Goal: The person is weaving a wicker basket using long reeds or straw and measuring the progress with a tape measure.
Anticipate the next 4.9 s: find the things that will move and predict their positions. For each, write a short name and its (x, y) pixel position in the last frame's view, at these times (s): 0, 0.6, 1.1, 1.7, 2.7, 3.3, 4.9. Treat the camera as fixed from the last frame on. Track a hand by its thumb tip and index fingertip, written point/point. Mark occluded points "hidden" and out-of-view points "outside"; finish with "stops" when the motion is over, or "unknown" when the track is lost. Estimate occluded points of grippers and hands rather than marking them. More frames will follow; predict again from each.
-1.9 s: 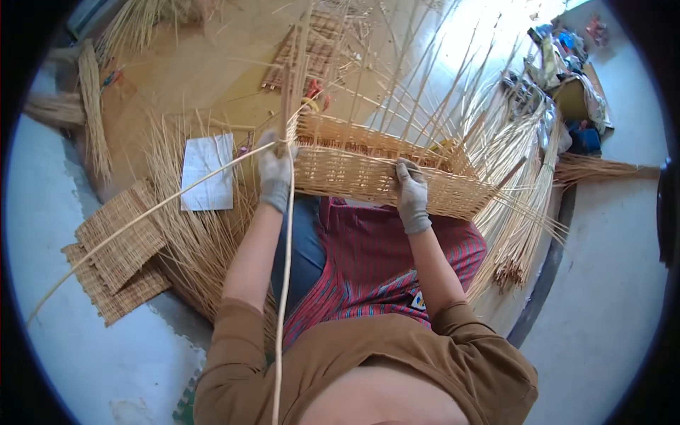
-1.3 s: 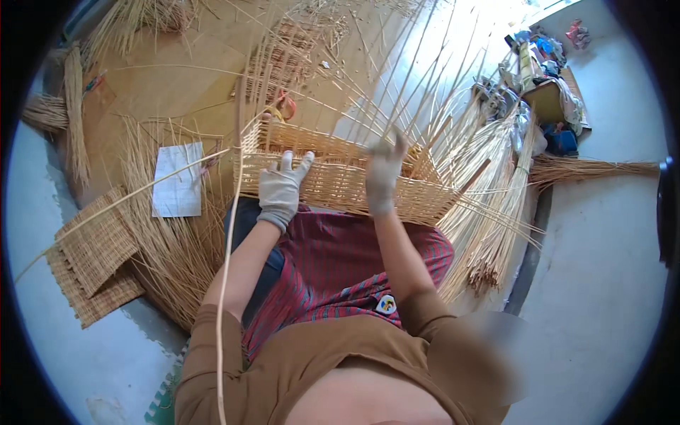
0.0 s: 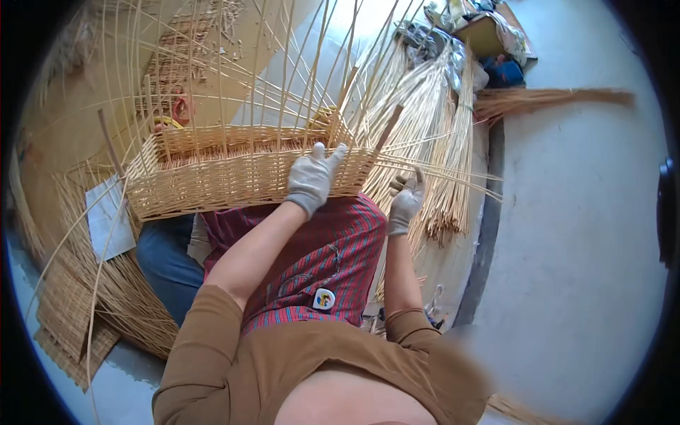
rectangular wicker basket: (251, 170) (240, 169) (230, 169) (234, 166) (243, 169) (253, 169) (223, 175)
long weaving reed: (98, 278) (110, 232) (172, 155) (192, 123) (298, 134) (404, 159) hidden
long weaving reed: (64, 238) (64, 238) (64, 238) (64, 238) (64, 238) (64, 238) (158, 189)
left hand: (320, 170)/(335, 145) (113, 226)/(114, 214) (180, 198)/(169, 163) (221, 186)/(221, 148) (269, 179)/(270, 144) (311, 164)/(326, 141) (107, 153)/(144, 154)
right hand: (407, 170)/(412, 158) (128, 264)/(103, 255) (208, 123)/(210, 114) (242, 100)/(242, 68) (296, 128)/(305, 101) (398, 145)/(405, 140) (203, 168)/(189, 177)

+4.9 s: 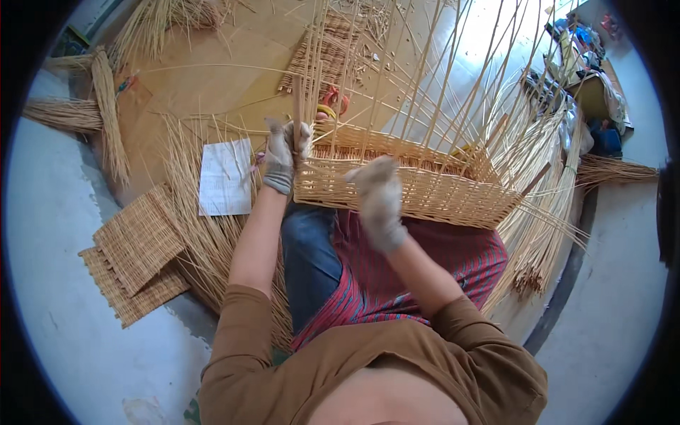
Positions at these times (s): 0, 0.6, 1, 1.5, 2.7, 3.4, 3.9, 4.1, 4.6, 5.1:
rectangular wicker basket: (402, 181) (419, 182) (413, 181) (417, 179) (415, 185) (422, 181) (413, 177) (402, 178) (412, 181) (418, 186)
long weaving reed: (340, 170) (346, 96) (397, 161) (398, 111) (510, 191) hidden hidden hidden hidden hidden
left hand: (279, 113)/(318, 130) (323, 140)/(314, 142) (314, 139)/(304, 127) (379, 146)/(368, 157) (471, 197)/(490, 180) (302, 141)/(287, 137) (291, 139)/(288, 133) (286, 153)/(285, 147) (314, 158)/(300, 149) (323, 171)/(317, 138)
right hand: (388, 168)/(372, 170) (361, 89)/(362, 72) (423, 167)/(422, 162) (417, 112)/(437, 79) (517, 178)/(523, 169) (369, 174)/(372, 157) (312, 96)/(341, 100) (315, 111)/(318, 100) (353, 104)/(341, 99) (397, 153)/(385, 153)

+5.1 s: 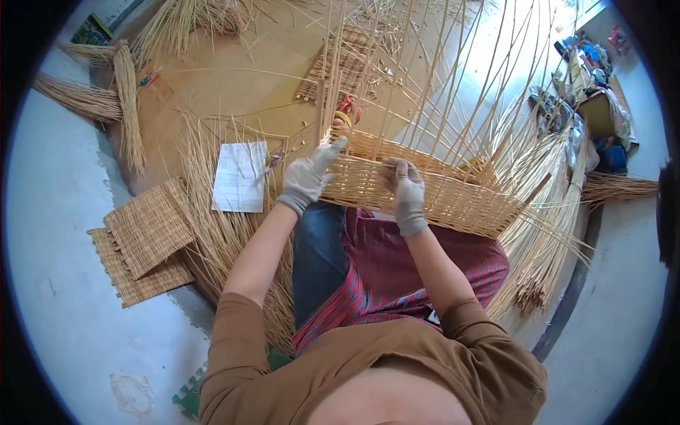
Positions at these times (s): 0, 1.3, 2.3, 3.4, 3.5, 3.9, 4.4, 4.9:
rectangular wicker basket: (420, 189) (416, 185) (428, 201) stops
small tape measure: (435, 317) (435, 317) (450, 287) (462, 331) (471, 327) (476, 258) (455, 259) (454, 258)
left hand: (331, 173)/(327, 141) (425, 200)/(443, 170) (433, 277)/(437, 269) (434, 291)/(428, 287) (426, 261)/(424, 269) (400, 217)/(391, 205) (392, 224)/(383, 207) (388, 234)/(386, 223)
right hand: (401, 158)/(390, 158) (476, 141)/(492, 119) (416, 329)/(420, 320) (448, 309)/(451, 292) (447, 296)/(448, 286) (463, 221)/(454, 225) (447, 232)/(443, 238) (450, 234)/(450, 238)

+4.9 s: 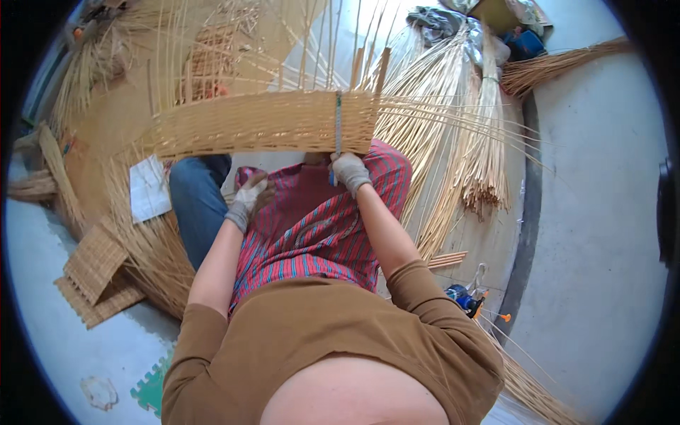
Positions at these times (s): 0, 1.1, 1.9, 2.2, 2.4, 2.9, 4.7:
small tape measure: (335, 172) (373, 125) (367, 135) (313, 122) (373, 77) (397, 45) (358, 101)
left hand: (270, 178)/(270, 170) (278, 204)/(280, 197) (306, 152)/(309, 141) (258, 102)/(267, 102) (167, 87)/(170, 86) (138, 81)/(141, 80) (149, 83)/(148, 74)
right hand: (337, 156)/(343, 162) (374, 111)/(371, 125) (355, 123)/(354, 131) (309, 135)/(316, 141) (383, 98)/(385, 103) (412, 65)/(413, 70) (364, 126)/(347, 116)

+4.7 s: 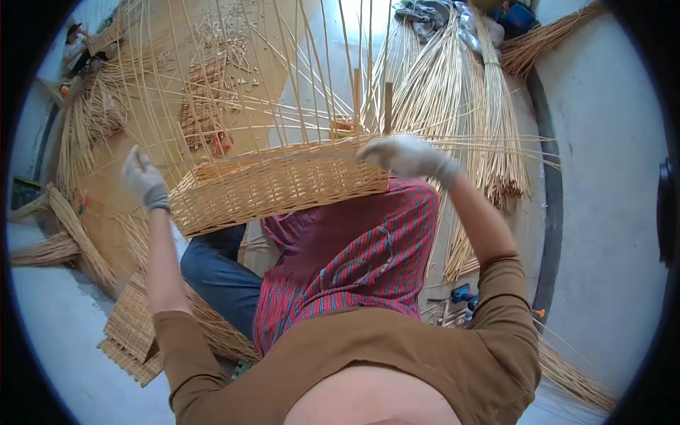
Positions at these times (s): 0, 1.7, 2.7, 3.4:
rectangular wicker basket: (278, 183) (355, 150) (326, 143) (293, 150)
left hand: (146, 154)/(143, 145) (358, 177)/(334, 71) (219, 97)/(234, 114) (178, 123)/(191, 123)
right hand: (379, 163)/(360, 155) (478, 93)/(474, 87) (385, 55)/(392, 56) (362, 82)/(366, 81)

